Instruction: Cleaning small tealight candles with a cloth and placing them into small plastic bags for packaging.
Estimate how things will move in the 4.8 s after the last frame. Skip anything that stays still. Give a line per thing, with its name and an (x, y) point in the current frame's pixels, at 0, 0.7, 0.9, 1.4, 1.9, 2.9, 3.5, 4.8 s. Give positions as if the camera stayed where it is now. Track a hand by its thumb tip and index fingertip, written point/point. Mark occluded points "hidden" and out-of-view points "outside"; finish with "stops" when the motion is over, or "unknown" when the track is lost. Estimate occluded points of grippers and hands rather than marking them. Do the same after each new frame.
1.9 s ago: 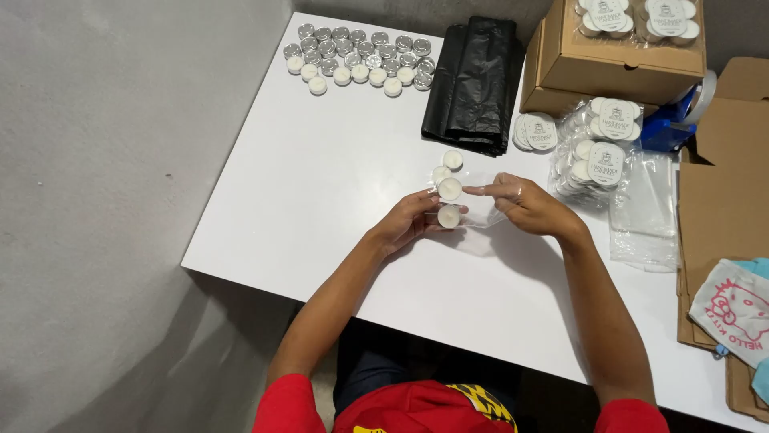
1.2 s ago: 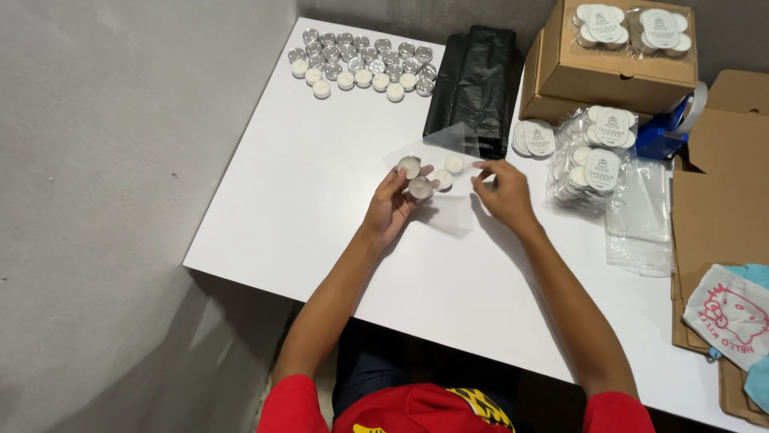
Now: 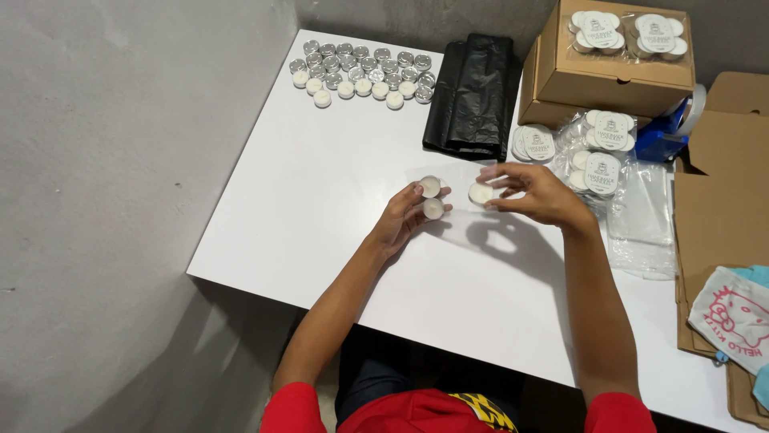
clear plastic bag with tealights: (454, 195) (449, 186) (429, 165) (431, 172) (445, 186) (447, 184) (461, 205) (473, 220)
white tealight candle: (481, 192) (453, 202) (429, 180) (431, 188) (444, 201) (446, 200) hidden hidden
white tealight candle: (441, 184) (441, 184) (441, 184) (474, 155) (485, 173) (434, 179) hidden hidden
left hand: (419, 184)/(438, 182) (422, 191)/(437, 178) (393, 173)/(409, 160) (397, 175)/(415, 166) (412, 186)/(430, 178) (427, 191)/(432, 177) (444, 202)/(446, 183) (452, 203)/(469, 191)
right hand: (490, 206)/(483, 176) (508, 159)/(498, 152) (483, 166)/(482, 160) (475, 169)/(485, 148) (491, 190)/(493, 162) (506, 164)/(490, 132) (485, 193)/(483, 187) (533, 143)/(540, 134)

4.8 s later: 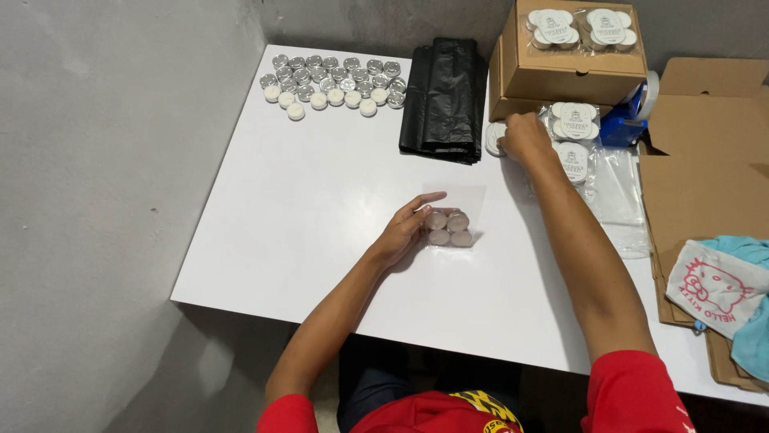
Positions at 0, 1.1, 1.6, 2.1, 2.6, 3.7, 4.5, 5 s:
printed paper label: (499, 137) (510, 124) (462, 169) (452, 206) (448, 224) (452, 227) (459, 229) hidden
left hand: (431, 205)/(446, 192) (433, 208)/(447, 193) (431, 206)/(450, 194) (435, 232)/(445, 197) (431, 236)/(445, 199) (430, 235)/(451, 196) (439, 220)/(448, 210) (445, 219)/(446, 212)
right hand: (504, 141)/(509, 132) (525, 125)/(524, 106) (479, 154)/(472, 146) (462, 188)/(455, 185) (459, 208)/(450, 207) (471, 219)/(466, 203) (478, 218)/(473, 216) (483, 215)/(481, 204)

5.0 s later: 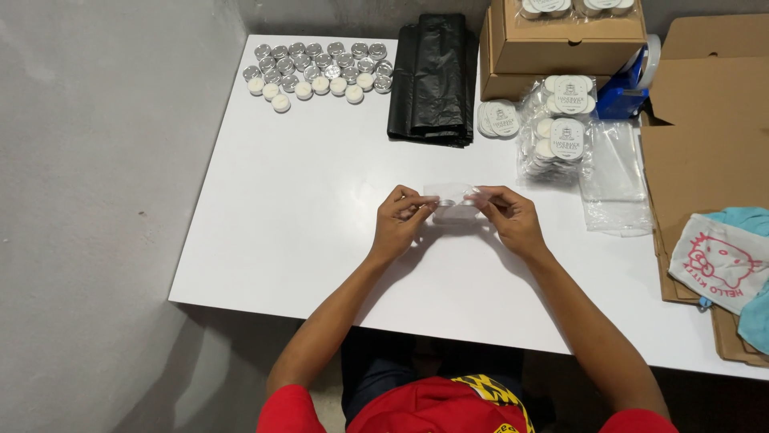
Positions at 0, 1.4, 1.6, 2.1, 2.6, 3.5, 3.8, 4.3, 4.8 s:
clear plastic bag with tealights: (454, 204) (458, 207) (457, 210) (455, 211) (454, 220) (456, 215) (451, 212) (432, 199) (432, 200)
printed paper label: hidden hidden hidden hidden hidden (457, 215) (457, 212) (437, 198) (438, 199)
left hand: (435, 208)/(435, 200) (429, 206)/(429, 208) (428, 211)/(428, 220) (427, 213)/(426, 224) (427, 208)/(405, 210) (445, 215)/(442, 194) (449, 214)/(444, 204) (429, 204)/(417, 187) (428, 203)/(413, 186)
right hand: (474, 201)/(472, 190) (484, 201)/(487, 209) (485, 203)/(488, 216) (484, 208)/(477, 205) (468, 226)/(470, 215) (469, 221)/(469, 197) (466, 217)/(470, 194) (653, 88)/(656, 87) (638, 80)/(643, 86)

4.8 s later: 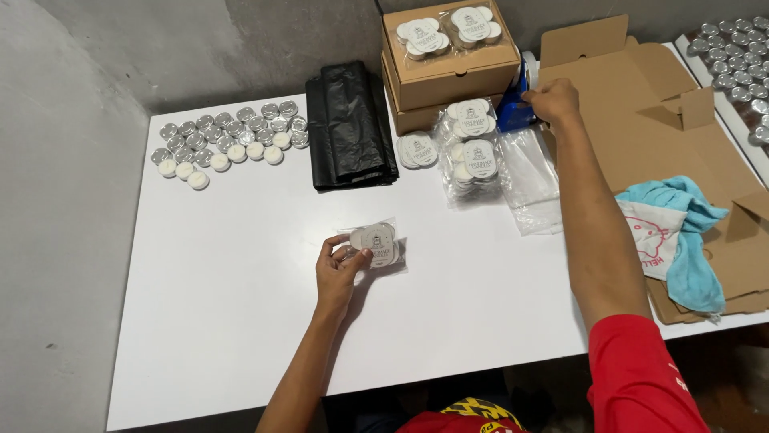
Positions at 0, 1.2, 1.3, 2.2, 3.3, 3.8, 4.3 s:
clear plastic bag with tealights: (373, 247) (373, 247) (372, 247) (398, 272) (402, 287) (412, 292) (402, 264)
printed paper label: (377, 244) (376, 244) (376, 245) hidden hidden hidden (405, 261)
left hand: (368, 252)/(351, 237) (368, 253)/(353, 238) (368, 254)/(354, 238) (393, 283)/(397, 277) (399, 303)/(412, 300) (393, 300)/(409, 294) (380, 258)/(384, 253)
right hand: (528, 93)/(533, 97) (530, 111)/(525, 116) (528, 113)/(524, 116) (483, 225)/(458, 226) (411, 285)/(405, 273) (427, 263)/(410, 277) (408, 267)/(412, 256)

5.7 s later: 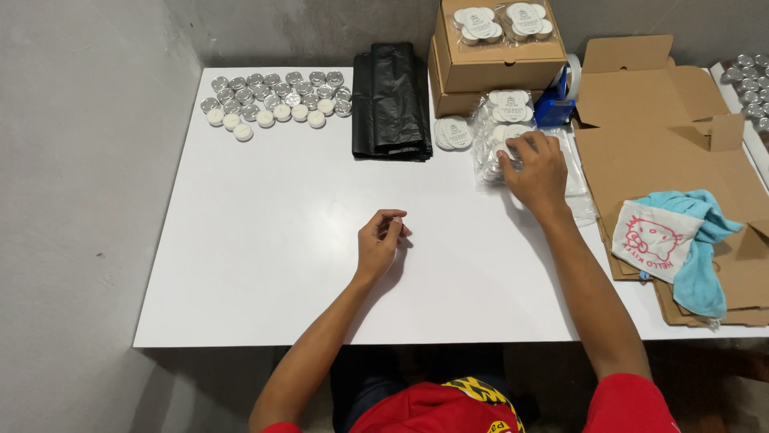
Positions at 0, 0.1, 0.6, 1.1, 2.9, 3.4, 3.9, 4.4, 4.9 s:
white tealight candle: (316, 119) (316, 119) (316, 119) (316, 119) (316, 119) (310, 117) (345, 137) (405, 190) (408, 197)
blue Hello Kitty cloth: (676, 243) (676, 243) (676, 243) (676, 243) hidden (503, 285) (453, 248) stops
left hand: (397, 220)/(405, 217) (397, 220)/(405, 217) (394, 216)/(403, 215) (392, 215)/(401, 215) (330, 178)/(333, 175) (322, 123)/(300, 121) (352, 148)/(337, 132) (408, 201)/(399, 179) (411, 205)/(403, 184)
right hand: (501, 153)/(510, 146) (501, 152)/(510, 145) (497, 160)/(506, 146) (486, 170)/(505, 144) unknown

